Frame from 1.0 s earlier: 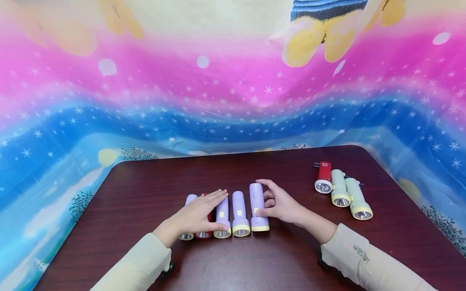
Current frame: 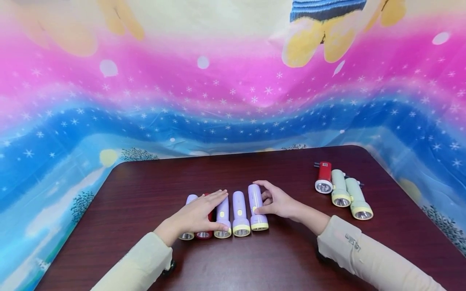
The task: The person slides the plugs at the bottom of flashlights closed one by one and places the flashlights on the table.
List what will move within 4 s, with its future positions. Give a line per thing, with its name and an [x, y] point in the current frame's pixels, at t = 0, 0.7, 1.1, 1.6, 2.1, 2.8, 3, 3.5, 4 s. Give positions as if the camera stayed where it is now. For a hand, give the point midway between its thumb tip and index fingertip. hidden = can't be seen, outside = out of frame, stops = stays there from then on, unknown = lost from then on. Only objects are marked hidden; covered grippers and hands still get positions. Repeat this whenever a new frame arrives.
right hand: [257, 198] [257, 199] [259, 199] [260, 200] [261, 202] [282, 194] [294, 190] [319, 173] [327, 165]

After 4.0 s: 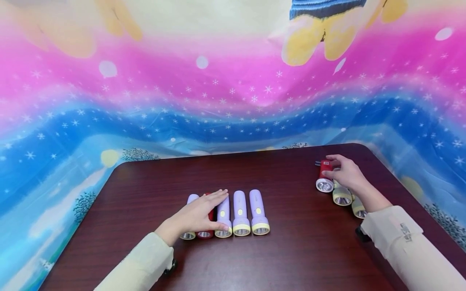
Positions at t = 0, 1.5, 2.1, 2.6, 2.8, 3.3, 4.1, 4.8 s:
red flashlight with white rim: [325, 176] [312, 175] [312, 177] [312, 179] [311, 180] [313, 181] [309, 181] [297, 180]
right hand: [328, 164] [311, 167] [311, 169] [310, 169] [309, 171] [311, 172] [309, 171] [297, 169]

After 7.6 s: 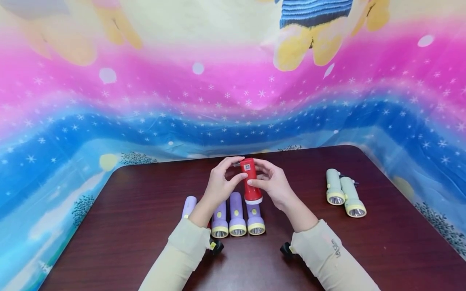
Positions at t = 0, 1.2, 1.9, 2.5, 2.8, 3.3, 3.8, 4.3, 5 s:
left hand: [249, 166] [245, 169] [246, 169] [245, 171] [245, 171] [245, 170] [245, 168] [243, 167] [233, 179]

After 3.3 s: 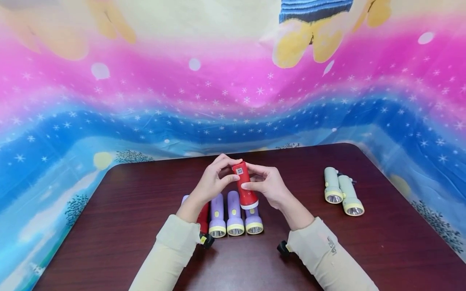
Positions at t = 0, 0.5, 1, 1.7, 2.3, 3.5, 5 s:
red flashlight with white rim: [245, 185] [245, 182] [246, 179] [258, 181] [271, 183] [277, 197] [271, 208]
left hand: [243, 169] [243, 167] [241, 166] [231, 179] [229, 198] [239, 209] [240, 210]
right hand: [245, 174] [244, 171] [246, 168] [258, 169] [270, 172] [272, 184] [263, 197]

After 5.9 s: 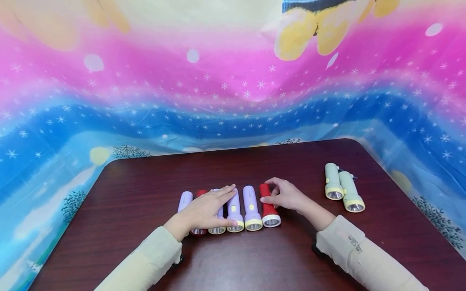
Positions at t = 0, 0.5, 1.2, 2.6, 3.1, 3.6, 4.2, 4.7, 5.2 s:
pale green flashlight: [333, 181] [333, 181] [333, 181] [331, 181] [327, 181] [325, 182] [321, 180] [318, 181] [310, 182]
right hand: [266, 192] [287, 186] [320, 177] [333, 170] [328, 172] [326, 174] [322, 173] [317, 174] [309, 176]

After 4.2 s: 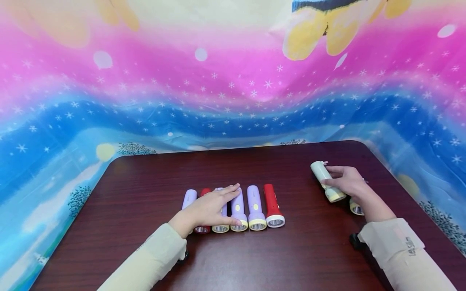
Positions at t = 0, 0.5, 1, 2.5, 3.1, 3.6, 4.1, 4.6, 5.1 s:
pale green flashlight: [327, 181] [323, 182] [315, 183] [290, 179] [274, 176] [267, 172] [262, 171] [257, 169] [256, 169]
right hand: [327, 175] [323, 175] [314, 177] [290, 171] [275, 170] [267, 166] [263, 164] [258, 163] [256, 163]

